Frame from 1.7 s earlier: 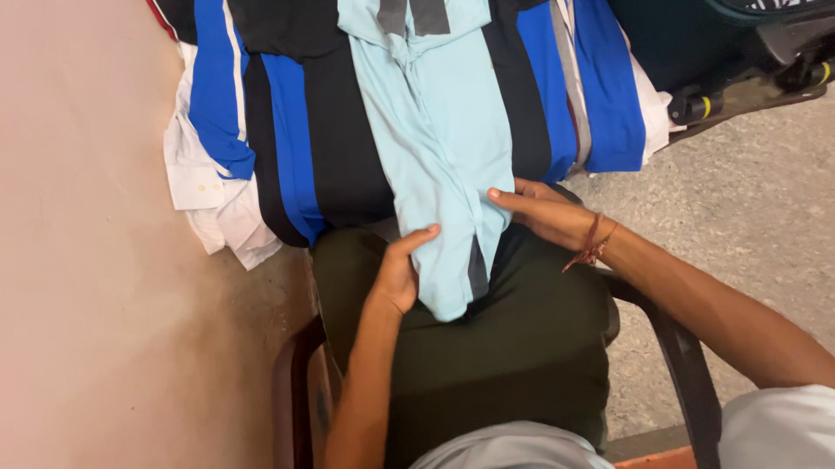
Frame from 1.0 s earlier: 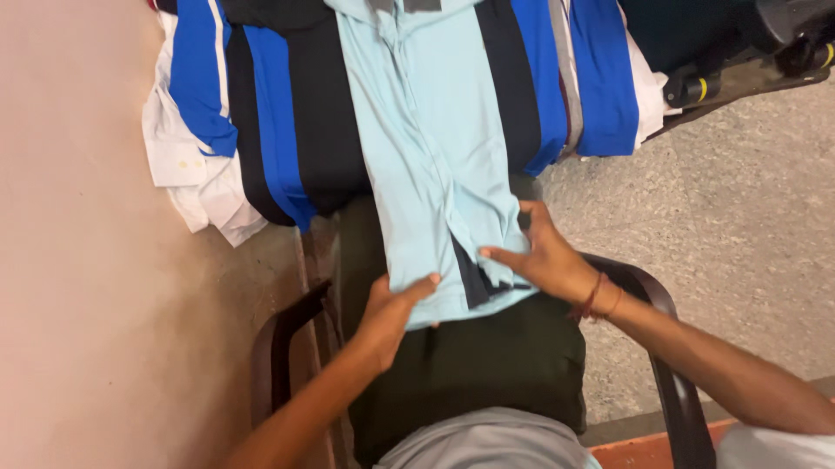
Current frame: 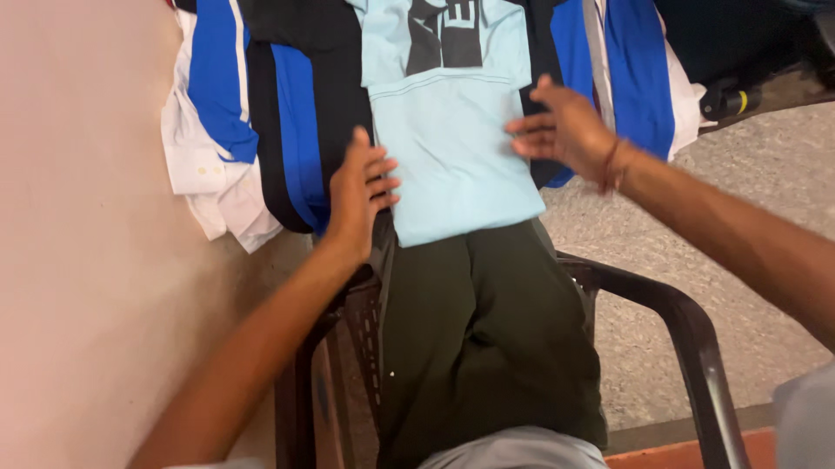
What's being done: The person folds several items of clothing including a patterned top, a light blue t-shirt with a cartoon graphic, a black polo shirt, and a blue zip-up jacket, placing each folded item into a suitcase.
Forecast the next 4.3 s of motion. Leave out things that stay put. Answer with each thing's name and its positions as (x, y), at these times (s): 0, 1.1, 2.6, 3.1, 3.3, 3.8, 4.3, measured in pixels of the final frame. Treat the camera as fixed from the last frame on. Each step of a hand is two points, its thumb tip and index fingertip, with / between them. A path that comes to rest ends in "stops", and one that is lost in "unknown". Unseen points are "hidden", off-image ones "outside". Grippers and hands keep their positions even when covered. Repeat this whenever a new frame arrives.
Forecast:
light blue graphic t-shirt: (450, 124) (460, 50) hidden hidden outside hidden hidden
black polo shirt: (339, 98) (339, 98) (339, 98) (339, 98) (339, 98) (339, 98) (483, 124)
left hand: (363, 139)/(386, 154) outside/(357, 9) outside (385, 94)/(349, 52) (357, 146)/(311, 109) (351, 206)/(329, 197) (366, 202)/(359, 201)
right hand: (539, 86)/(525, 104) outside unknown

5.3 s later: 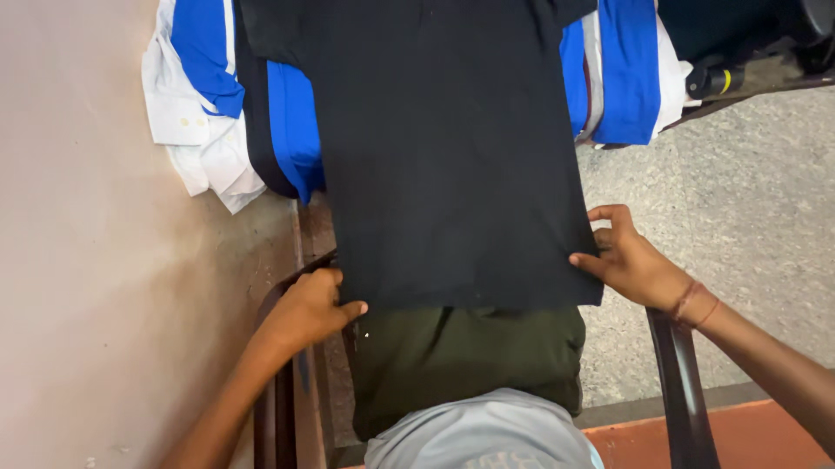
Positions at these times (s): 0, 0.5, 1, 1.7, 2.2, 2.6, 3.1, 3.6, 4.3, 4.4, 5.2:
black polo shirt: (450, 137) (444, 127) (441, 133) (452, 144) (450, 152) (445, 149) (445, 152) stops
left hand: (362, 308)/(340, 300) (405, 45)/(403, 45) (429, 16)/(429, 3) (439, 23)/(437, 17) (445, 18)/(431, 20) (441, 17)/(431, 31) (433, 13)/(432, 33) (436, 29)/(429, 35) (427, 16)/(433, 7) (429, 13)/(440, 2) (444, 13)/(435, 12)
right hand: (577, 257)/(590, 218) (450, 45)/(474, 31) (448, 14)/(458, 18) (456, 22)/(453, 22) (442, 24)/(449, 26) (436, 28)/(449, 34) (434, 35)/(445, 34) (442, 36)/(450, 42) (441, 23)/(463, 22) (437, 17)/(467, 10) (453, 10)/(458, 8)

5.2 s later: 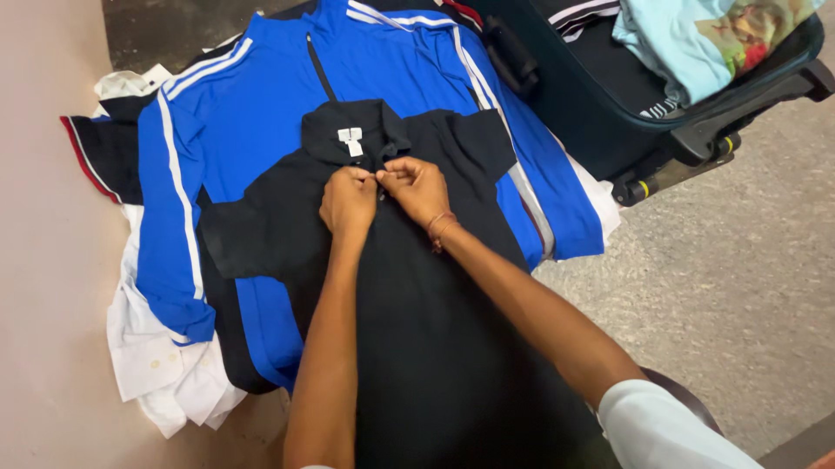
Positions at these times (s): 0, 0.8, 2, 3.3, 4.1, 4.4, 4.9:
black polo shirt: (417, 293) (418, 296) (421, 291) (413, 275) stops
left hand: (372, 176)/(365, 177) (369, 175)/(369, 175) (362, 172)/(365, 177) (358, 149)/(348, 145) (358, 148)/(353, 147) stops
right hand: (379, 174)/(383, 169) (383, 178)/(377, 170) (373, 181)/(375, 174) (370, 149)/(373, 142) (373, 155)/(375, 145) (370, 154)/(371, 147) (366, 155)/(367, 148)

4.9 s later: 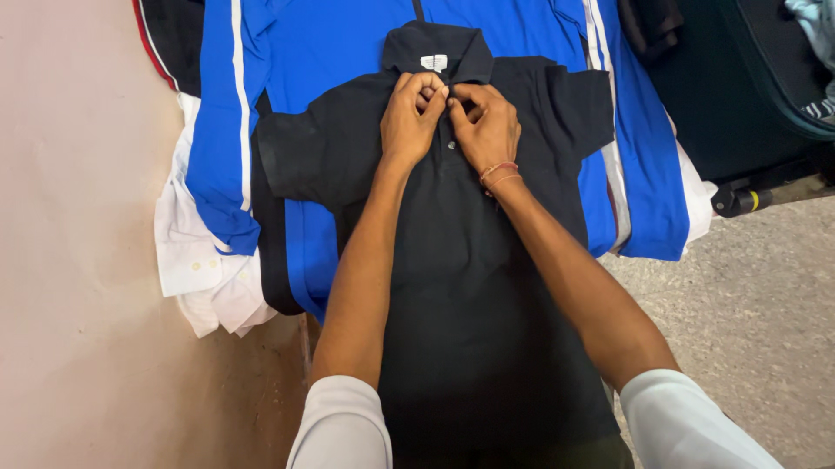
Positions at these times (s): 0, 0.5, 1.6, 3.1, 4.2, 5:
black polo shirt: (459, 248) (461, 246) (466, 248) (469, 253) (475, 277) (465, 259)
left hand: (447, 90)/(441, 93) (443, 90)/(441, 90) (438, 81)/(434, 88) (443, 79)/(430, 85) (487, 142)/(456, 103) (602, 320)/(582, 295)
right hand: (451, 100)/(454, 92) (449, 95)/(452, 95) (444, 99)/(456, 99) (453, 105)/(457, 87) (508, 96)/(506, 87) (553, 79)/(566, 58)

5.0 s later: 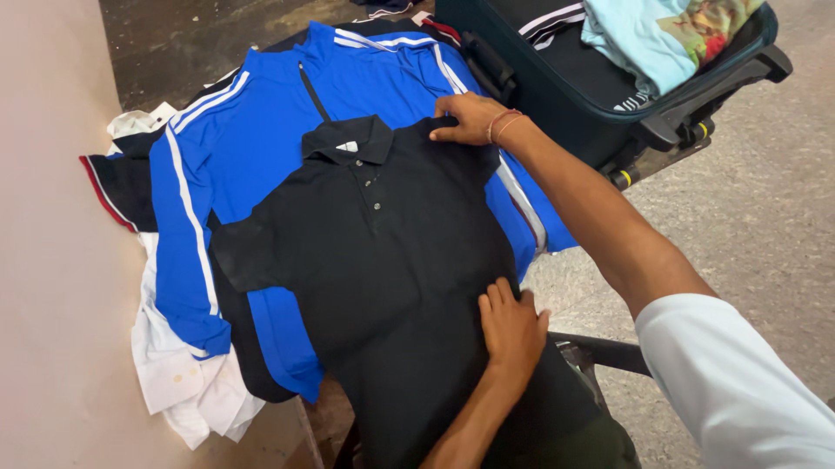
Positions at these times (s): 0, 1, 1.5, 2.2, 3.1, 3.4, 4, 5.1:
black polo shirt: (411, 297) (381, 316) (394, 309) (398, 308) (399, 302) (397, 294) (385, 305) (414, 275)
left hand: (545, 312)/(522, 296) (504, 380)/(492, 351) (520, 403)/(498, 360) (547, 402)/(522, 368) (533, 422)/(527, 400) (427, 403)/(420, 390) (381, 416)/(358, 409) (453, 398)/(432, 383)
right hand: (435, 138)/(442, 120) (386, 137)/(386, 138) (404, 167)/(409, 142) (383, 162)/(382, 145) (385, 155)/(405, 132) (380, 169)/(382, 135) (250, 261)/(246, 227) (379, 129)/(376, 120)

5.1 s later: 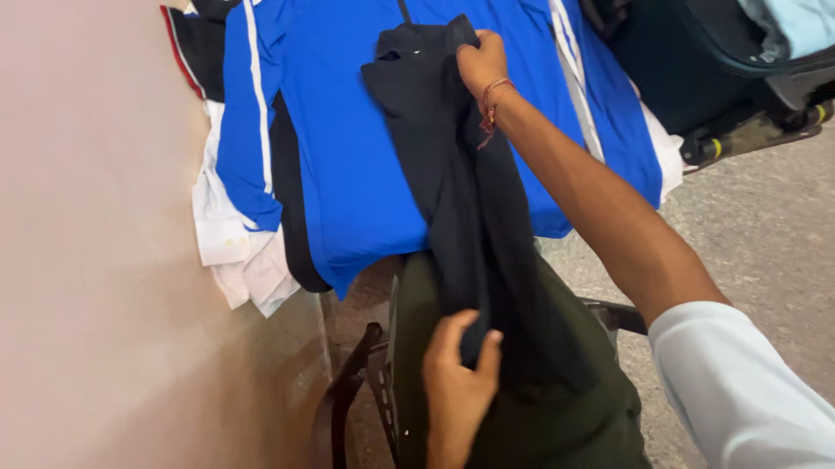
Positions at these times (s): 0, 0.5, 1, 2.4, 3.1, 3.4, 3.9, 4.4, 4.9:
black polo shirt: (470, 208) (473, 217) (481, 229) (479, 241) (471, 215) (467, 203) (470, 228) (458, 171) (491, 169)
left hand: (490, 333)/(471, 314) (565, 365)/(552, 336) (508, 334)/(456, 298) (518, 387)/(511, 371) (406, 271)/(403, 268) (459, 315)/(436, 304) (448, 321)/(424, 321) (421, 175)/(390, 176) (464, 166)/(457, 152)
right hand: (461, 49)/(459, 40) (399, 85)/(412, 59) (404, 163)/(421, 117) (558, 373)/(553, 332) (561, 233)/(549, 238) (533, 274)/(532, 259) (561, 274)/(564, 251) (496, 150)/(537, 124) (505, 151)/(506, 122)

